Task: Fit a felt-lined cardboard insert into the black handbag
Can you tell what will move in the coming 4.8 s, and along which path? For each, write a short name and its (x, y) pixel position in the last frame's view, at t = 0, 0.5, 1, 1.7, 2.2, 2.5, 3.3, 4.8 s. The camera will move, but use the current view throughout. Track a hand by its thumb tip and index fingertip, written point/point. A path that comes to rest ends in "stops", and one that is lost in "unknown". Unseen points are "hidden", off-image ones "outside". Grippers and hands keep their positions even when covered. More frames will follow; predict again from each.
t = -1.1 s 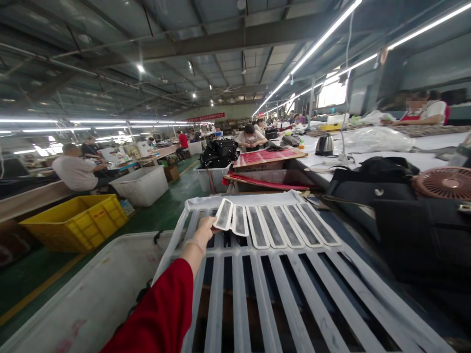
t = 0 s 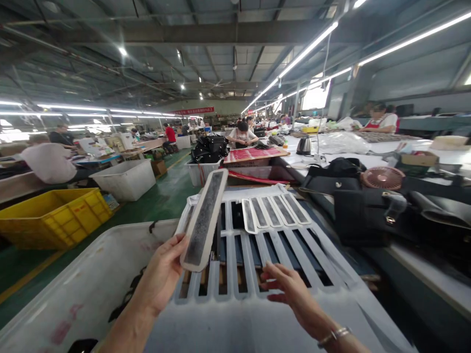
white-edged cardboard insert with grey felt: (205, 220) (281, 328) outside hidden hidden hidden hidden hidden
right hand: (269, 260)/(264, 273) (290, 332)/(282, 316) unknown

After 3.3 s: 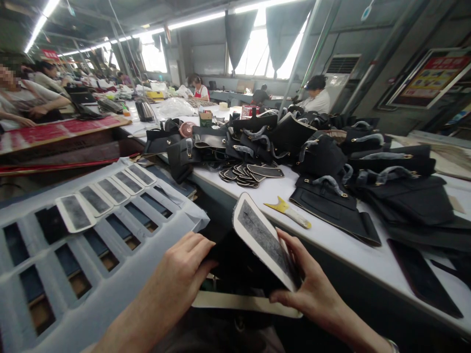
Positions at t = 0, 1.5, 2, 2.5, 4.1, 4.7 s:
white-edged cardboard insert with grey felt: (265, 240) hidden hidden (235, 280) hidden (231, 279)
black handbag: (239, 279) (221, 307) (217, 309) (223, 316) (218, 287) (210, 291)
left hand: (212, 257)/(216, 256) (184, 275)/(203, 272) (188, 272)/(202, 270) (187, 274)/(201, 268) (202, 287)/(199, 271) (202, 267)/(207, 268)

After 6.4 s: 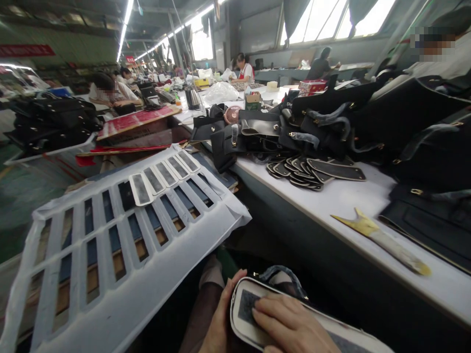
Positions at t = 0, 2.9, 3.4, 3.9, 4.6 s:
white-edged cardboard insert with grey felt: (303, 329) hidden hidden (264, 307) (306, 326)
black handbag: (276, 314) (246, 308) (245, 305) (243, 301) (278, 304)
left hand: (229, 283)/(245, 273) (230, 284)/(241, 287) unknown

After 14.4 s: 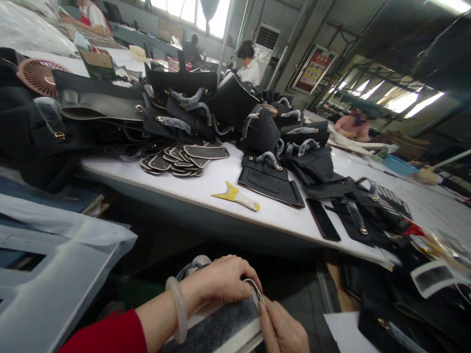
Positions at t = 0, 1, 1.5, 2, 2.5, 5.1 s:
white-edged cardboard insert with grey felt: (212, 329) (227, 315) (230, 316) (215, 322) (197, 337) (200, 333)
black handbag: (210, 319) (220, 300) (218, 296) (208, 306) (197, 313) (194, 303)
left hand: (250, 294)/(263, 295) (246, 291)/(255, 292) (243, 288)/(254, 291) (237, 291)/(257, 278) (168, 297)/(176, 279) (230, 300)/(234, 293)

